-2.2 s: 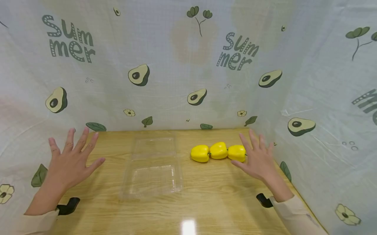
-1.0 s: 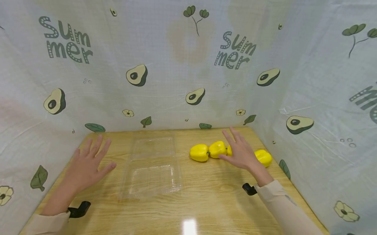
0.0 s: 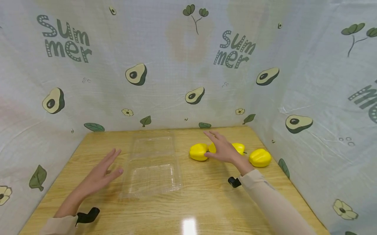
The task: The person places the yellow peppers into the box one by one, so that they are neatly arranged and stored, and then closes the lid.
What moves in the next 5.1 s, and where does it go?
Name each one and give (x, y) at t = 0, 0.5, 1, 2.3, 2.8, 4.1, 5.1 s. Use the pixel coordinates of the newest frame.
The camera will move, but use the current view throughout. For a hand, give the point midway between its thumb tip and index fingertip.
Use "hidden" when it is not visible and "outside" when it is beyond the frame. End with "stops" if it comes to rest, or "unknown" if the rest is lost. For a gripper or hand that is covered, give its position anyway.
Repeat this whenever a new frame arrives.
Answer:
yellow bell pepper: (199, 152) (199, 152) (199, 152) (197, 152) (197, 151) (182, 148) (157, 155)
left hand: (119, 161) (123, 166) (126, 171) (125, 179) stops
right hand: (206, 144) (200, 147) (198, 151) (199, 154) (198, 154) (182, 151) (157, 159)

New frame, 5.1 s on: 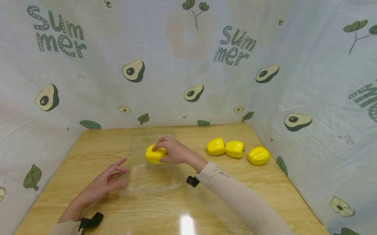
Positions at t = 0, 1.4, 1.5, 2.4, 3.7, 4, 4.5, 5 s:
yellow bell pepper: (156, 154) (143, 166) stops
right hand: (156, 158) (141, 168) (141, 169) (138, 170) (177, 153) (198, 147) (215, 147) (216, 149)

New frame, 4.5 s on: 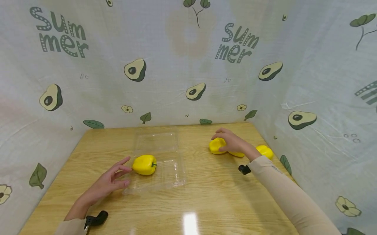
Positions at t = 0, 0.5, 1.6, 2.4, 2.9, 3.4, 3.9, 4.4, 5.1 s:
yellow bell pepper: (217, 146) (217, 146) (217, 146) (217, 146) (215, 146) (207, 146) (192, 147) (172, 155) (157, 167)
right hand: (217, 146) (219, 148) (218, 148) (217, 148) (215, 148) (206, 148) (191, 150) (171, 159) (155, 171)

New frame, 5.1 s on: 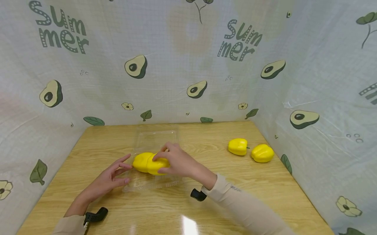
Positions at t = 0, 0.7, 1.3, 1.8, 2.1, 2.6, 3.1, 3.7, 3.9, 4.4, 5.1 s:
yellow bell pepper: (158, 165) (151, 173) (148, 176) (147, 177) (145, 178) (143, 179) stops
right hand: (155, 169) (148, 177) (144, 180) (142, 181) stops

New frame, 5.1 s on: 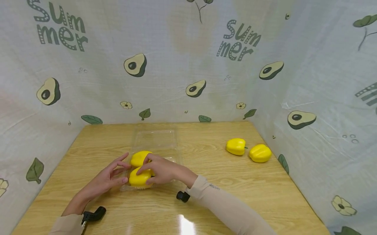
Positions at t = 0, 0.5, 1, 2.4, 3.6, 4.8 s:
yellow bell pepper: (236, 146) (236, 146) (236, 146) (236, 146) (235, 147) (223, 144)
right hand: (140, 182) (145, 180) (153, 174) (223, 148) (238, 149) (226, 146)

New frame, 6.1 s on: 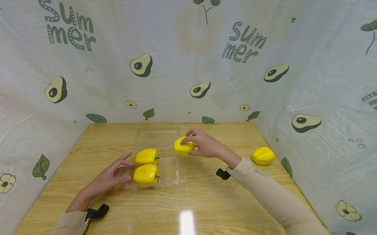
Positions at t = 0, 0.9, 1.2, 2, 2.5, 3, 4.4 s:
yellow bell pepper: (184, 146) (169, 155) (169, 157) (168, 158) stops
right hand: (186, 152) (170, 159) (169, 161) stops

